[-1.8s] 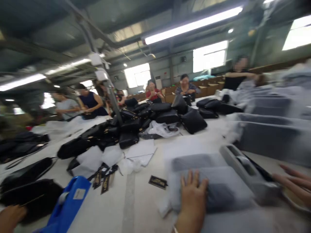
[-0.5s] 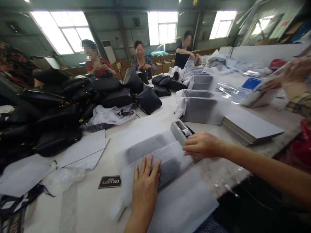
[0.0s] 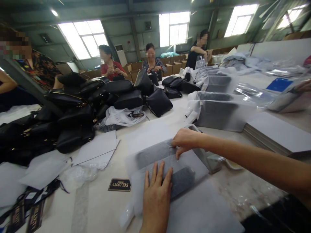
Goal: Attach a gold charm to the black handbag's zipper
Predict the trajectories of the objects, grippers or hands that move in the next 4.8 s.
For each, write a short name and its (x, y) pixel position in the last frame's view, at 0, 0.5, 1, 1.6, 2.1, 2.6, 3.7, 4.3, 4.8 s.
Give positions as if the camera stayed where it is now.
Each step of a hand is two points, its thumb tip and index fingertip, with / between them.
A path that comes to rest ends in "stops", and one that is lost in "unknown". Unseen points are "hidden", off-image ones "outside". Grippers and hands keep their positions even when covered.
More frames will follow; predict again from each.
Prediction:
handbag wrapped in white tissue: (165, 168) (165, 170) (167, 174) (168, 177) (166, 174) (164, 176) (150, 185) (153, 186) (154, 160)
strip of clear tape: (174, 152) (177, 158) (177, 158) (177, 158) (177, 158) (177, 158) hidden hidden hidden
strip of clear tape: hidden hidden hidden hidden hidden (230, 168) (144, 159) (154, 157) hidden
left hand: (165, 181)/(172, 169) (166, 180)/(171, 168) (167, 181)/(172, 168) (167, 181)/(172, 168) (167, 180)/(169, 166) (150, 177)/(162, 162) (145, 168)/(140, 149) (149, 165)/(149, 151) (135, 163)/(129, 147)
right hand: (177, 157)/(178, 149) (214, 137)/(212, 135) (215, 149)/(213, 151) (234, 171)/(228, 169) (229, 168)/(225, 167) (232, 172)/(231, 171) (151, 172)/(144, 156) (176, 183)/(167, 167) (169, 160)/(159, 143)

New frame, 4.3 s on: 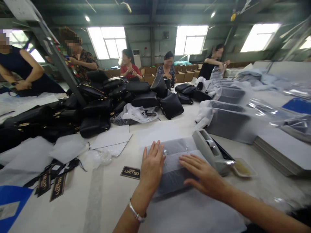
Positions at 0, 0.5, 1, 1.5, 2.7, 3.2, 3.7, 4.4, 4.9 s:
handbag wrapped in white tissue: (174, 166) (169, 150) (178, 127) (243, 126) (224, 115) (224, 109) stops
black handbag with gold zipper: (171, 106) (171, 106) (171, 106) (171, 106) (171, 106) (171, 106) (171, 106) (170, 106) (180, 98)
left hand: (162, 158)/(163, 145) (152, 153)/(148, 138) (160, 136)/(151, 124) (196, 141)/(187, 127) unknown
right hand: (185, 177)/(178, 161) (181, 155)/(173, 139) (190, 130)/(184, 120) (258, 125)/(255, 119) (213, 120)/(215, 125) unknown

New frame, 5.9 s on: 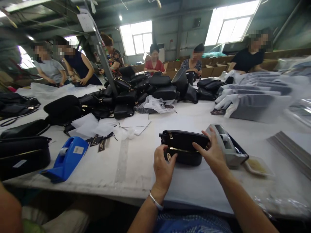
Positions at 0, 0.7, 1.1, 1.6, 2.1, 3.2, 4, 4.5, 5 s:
black handbag with gold zipper: (185, 147) (184, 150) (185, 148) (191, 168) (187, 158) (179, 148) (181, 150) (182, 149) (184, 149)
round gold charm with tassel: (169, 157) (164, 154) (162, 153) (162, 166) hidden hidden hidden hidden (166, 153)
left hand: (173, 154)/(167, 147) (170, 151)/(170, 150) (168, 149)/(167, 148) (172, 162)/(173, 161) (172, 155)/(174, 151) (167, 154)/(170, 150) (168, 152)/(168, 151) (169, 152)/(169, 151) (171, 152)/(172, 152)
right hand: (193, 143)/(210, 128) (192, 148)/(195, 145) (196, 146)/(207, 132) (197, 152)/(200, 142) (181, 163)/(178, 151) (174, 152)/(172, 153) (175, 153)/(173, 155) (176, 153)/(174, 155) (177, 150)/(176, 149)

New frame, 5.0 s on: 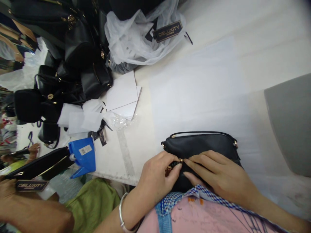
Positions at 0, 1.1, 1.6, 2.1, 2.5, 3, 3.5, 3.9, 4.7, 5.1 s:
black handbag with gold zipper: (202, 159) (201, 159) (203, 174) (212, 196) (209, 194) (215, 189) (214, 186) (215, 187) (213, 183) (210, 180)
round gold charm with tassel: (169, 170) (162, 162) (162, 167) (167, 178) (192, 196) (218, 212) (212, 218) (210, 223) (208, 205) (204, 204)
left hand: (177, 165)/(179, 163) (169, 161)/(167, 152) (176, 185)/(162, 151) (177, 201)/(159, 161) (176, 201)/(155, 157) (177, 194)/(173, 167) (175, 190)/(172, 165) (176, 185)/(176, 173) (177, 197)/(175, 172) (176, 196)/(174, 170)
right hand: (187, 171)/(185, 162) (191, 168)/(183, 157) (197, 196)/(187, 189) (186, 216)/(176, 201) (190, 205)/(184, 209) (198, 214)/(189, 211) (196, 216)/(190, 215) (194, 217)/(187, 216) (194, 205)/(178, 194) (190, 207)/(174, 192)

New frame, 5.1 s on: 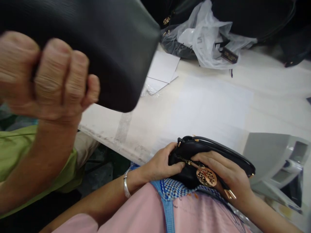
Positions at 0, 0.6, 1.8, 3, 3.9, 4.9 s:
black handbag with gold zipper: (211, 165) (210, 165) (223, 183) (219, 157) (219, 163) (219, 163)
round gold charm with tassel: (207, 177) (195, 172) (171, 146) (183, 153) (181, 143) (174, 146)
small white tissue sheet: hidden hidden (76, 48) (76, 48) (32, 21) (224, 229)
left hand: (184, 166)/(186, 149) (187, 168)/(191, 149) (199, 187)/(194, 165) (176, 162)/(181, 154) (53, 55)/(57, 47) (186, 155)/(183, 142)
right hand: (205, 172)/(194, 160) (193, 171)/(179, 161) (263, 184)/(258, 159) (192, 165)/(197, 152) unknown

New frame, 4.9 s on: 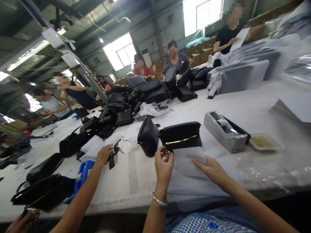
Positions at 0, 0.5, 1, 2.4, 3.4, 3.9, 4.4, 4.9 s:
round gold charm with tassel: (165, 156) (166, 159) (174, 162) hidden hidden hidden hidden hidden
small white tissue sheet: (189, 157) (172, 154) (172, 160) (164, 165) (162, 171) (169, 166) (169, 166) (169, 162)
left hand: (171, 153)/(165, 148) (171, 158)/(168, 152) (167, 157)/(170, 153) (168, 168)/(168, 157) (169, 166)/(174, 163) (174, 166)/(178, 173) stops
right hand: (193, 159)/(190, 157) (172, 151)/(168, 153) (173, 154)/(171, 156) (170, 159)/(175, 166) (170, 158)/(176, 168) (213, 140)/(212, 139) (236, 126)/(233, 128) (245, 142)/(243, 146)

